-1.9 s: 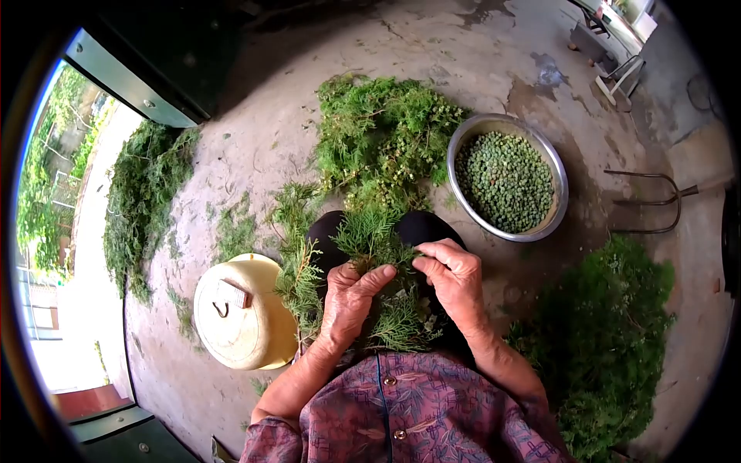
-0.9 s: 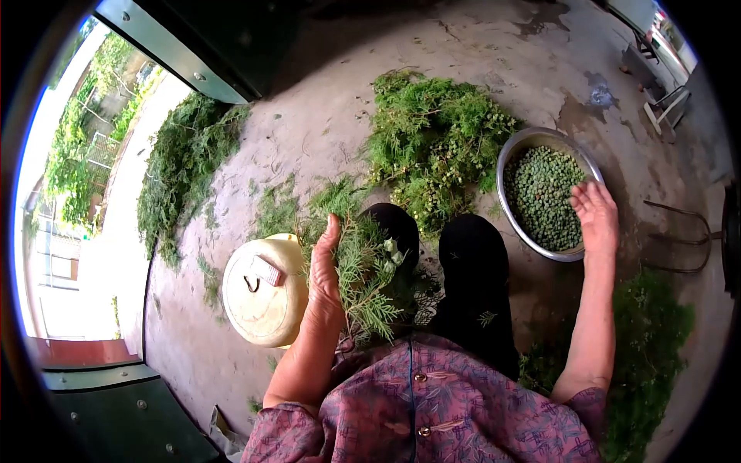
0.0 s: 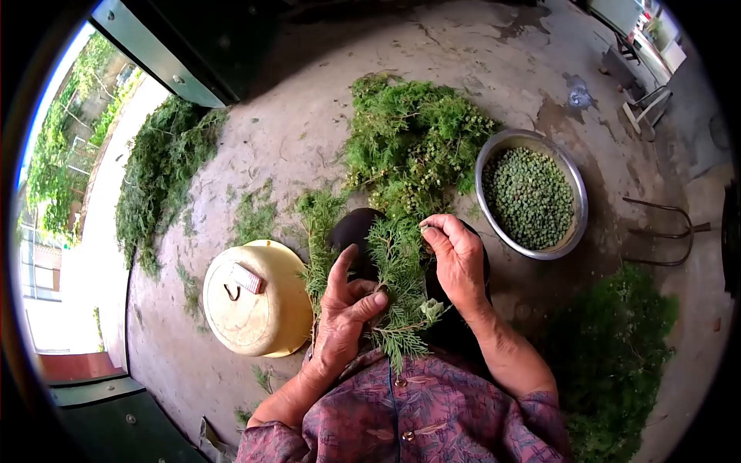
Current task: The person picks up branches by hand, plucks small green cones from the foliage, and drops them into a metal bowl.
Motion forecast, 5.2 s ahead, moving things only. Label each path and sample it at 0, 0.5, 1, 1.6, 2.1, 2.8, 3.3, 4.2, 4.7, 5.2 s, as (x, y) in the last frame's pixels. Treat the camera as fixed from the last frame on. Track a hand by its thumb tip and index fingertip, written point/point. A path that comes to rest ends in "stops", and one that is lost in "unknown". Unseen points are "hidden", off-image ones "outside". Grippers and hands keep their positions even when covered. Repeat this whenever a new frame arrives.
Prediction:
leafy green cypress branch: (399, 284) (382, 272) (392, 278) (390, 279) (389, 280) (391, 277) (345, 270) (275, 228) (273, 207) (301, 206)
left hand: (385, 299)/(357, 251) (361, 276)/(357, 255) (393, 311)/(386, 292) (393, 308)/(386, 292) (393, 306)/(386, 296) (390, 306)/(387, 295) (315, 263)/(316, 267) (220, 231)/(247, 219) (224, 240)/(239, 212) (312, 232)/(302, 220)
right hand: (428, 230)/(428, 224) (456, 240)/(444, 239) (432, 265)/(423, 263) (421, 309)/(414, 281) (420, 311)/(408, 289) (426, 284)/(423, 270) (559, 202)/(553, 195) (544, 193)/(537, 188) (331, 300)/(319, 307) (346, 305)/(359, 298)

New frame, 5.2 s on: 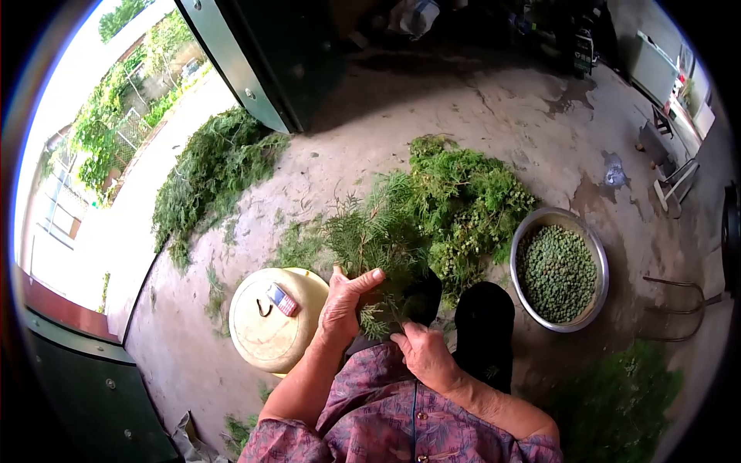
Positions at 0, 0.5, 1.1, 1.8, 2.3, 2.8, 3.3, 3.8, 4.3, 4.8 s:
leafy green cypress branch: (373, 249) (413, 256) (454, 282) (434, 282) (415, 275) (444, 293) hidden hidden hidden hidden
left hand: (381, 272)/(369, 261) (407, 271)/(406, 266) (440, 297)/(441, 289) (420, 299)/(426, 300) (411, 279)/(418, 282) (425, 291)/(427, 289) (336, 181)/(340, 181) (380, 172)/(387, 174) (360, 176)/(366, 176) (367, 175)/(374, 175)
right hand: (391, 339)/(403, 336) (429, 336)/(433, 331) (476, 286)/(487, 260) (537, 273)/(533, 272) (596, 269)/(592, 264) (558, 262)/(552, 260) (515, 263)/(511, 271) (438, 307)/(435, 305) (426, 310)/(426, 304) (420, 303)/(420, 301)

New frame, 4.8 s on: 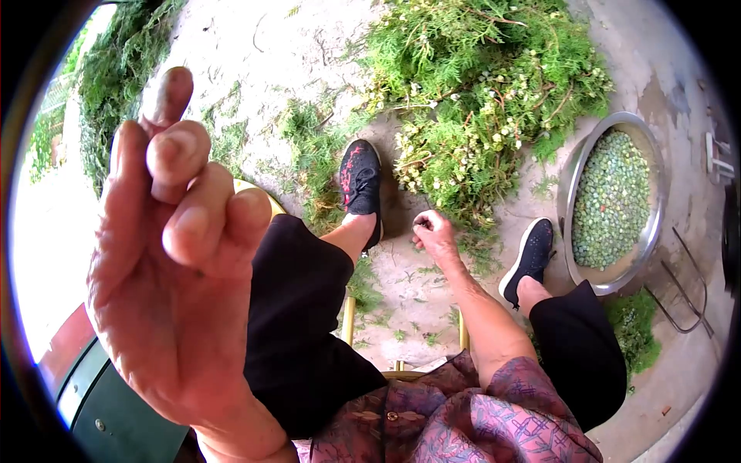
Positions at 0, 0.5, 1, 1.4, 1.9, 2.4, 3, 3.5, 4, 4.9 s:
cypress sprig with green cones: hidden hidden hidden hidden (453, 152) (555, 143) hidden (676, 183) (720, 221) (709, 245)
left hand: (126, 146)/(198, 74) (229, 97)/(308, 44) (369, 61)/(394, 33) (385, 29)/(419, 17) (285, 15)/(347, 11) (210, 74)/(280, 30) unknown
right hand: (415, 226)/(415, 221) (613, 220)/(621, 219) (479, 210)/(480, 199) (477, 206)/(483, 198) (432, 173)/(434, 161) (602, 162)/(587, 148) unknown

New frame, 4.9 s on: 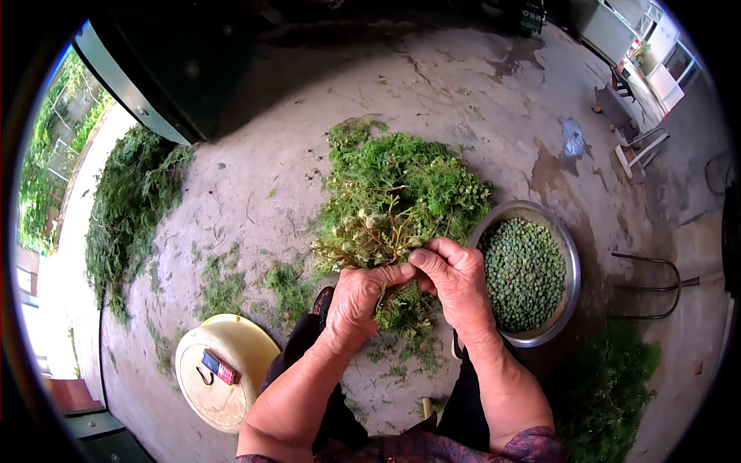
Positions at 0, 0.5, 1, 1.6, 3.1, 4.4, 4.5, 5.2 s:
cypress sprig with green cones: (370, 245) (380, 246) (377, 245) (383, 252) (378, 259) (409, 263) stops
left hand: (411, 275)/(410, 263) (418, 265)/(414, 251) (411, 259)/(402, 253) (412, 267)/(405, 268) (415, 270)/(409, 254) (446, 280)/(436, 274) (440, 279)/(432, 283) (427, 276)/(419, 249)
right hand: (415, 253)/(417, 255) (418, 258)/(424, 239) (434, 248)/(424, 244) (442, 253)/(430, 238) (429, 264)/(434, 242) (584, 259)/(570, 252) (583, 269)/(571, 264) (564, 234)/(559, 225)

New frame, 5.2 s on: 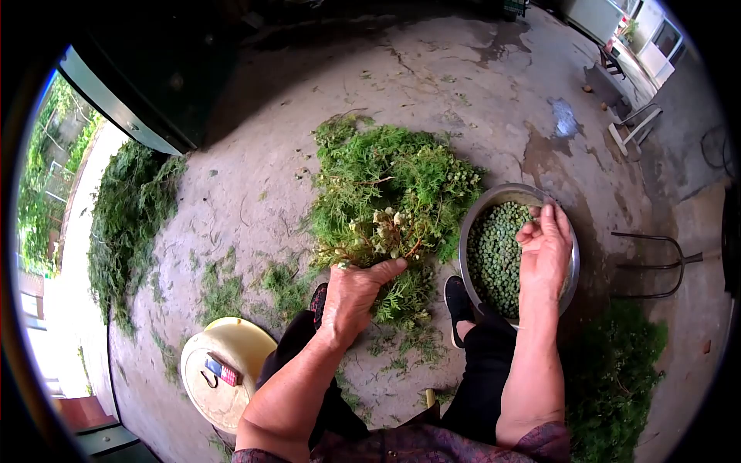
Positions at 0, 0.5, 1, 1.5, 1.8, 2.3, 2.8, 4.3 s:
cypress sprig with green cones: (380, 249) (369, 248) (374, 251) (390, 255) (398, 260) (411, 274) (398, 273) (400, 270)
left hand: (404, 264)/(396, 238) (392, 265)/(393, 253) (398, 264)/(395, 246) (408, 262)/(405, 246) (419, 270)/(416, 252) (428, 286)/(424, 260) (421, 287)/(414, 261) (422, 284)/(419, 278)
right hand: (550, 212)/(544, 204) (394, 262)/(407, 242) (414, 248)/(410, 250) (528, 213)/(507, 202) (435, 244)/(439, 229) (447, 241)/(433, 236) (475, 229)/(470, 214) (439, 261)/(424, 252)

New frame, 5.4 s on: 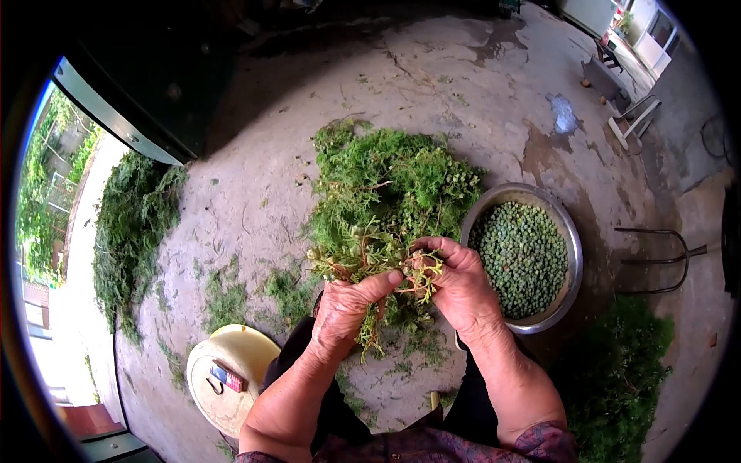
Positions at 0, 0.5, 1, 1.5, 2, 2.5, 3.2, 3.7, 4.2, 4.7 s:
cypress sprig with green cones: (376, 269) (369, 259) (358, 247) (353, 247) (369, 246) (398, 259) (397, 271) (405, 273) (407, 278) (400, 274)
left hand: (397, 278)/(390, 262) (371, 251)/(372, 266) (380, 250)/(379, 238) (375, 251)/(377, 250) (373, 246)/(377, 255) (417, 270)/(411, 257) (416, 283)/(413, 265) (422, 286)/(422, 266) (425, 278)/(424, 274) (415, 275)/(419, 270)
right hand: (423, 257)/(418, 242) (460, 242)/(448, 220) (423, 273)/(411, 263) (429, 258)/(415, 253) (536, 225)/(543, 214) (461, 250)/(450, 238) (469, 238)/(460, 233) (454, 248)/(455, 245) (539, 228)/(544, 214) (433, 272)/(432, 256)

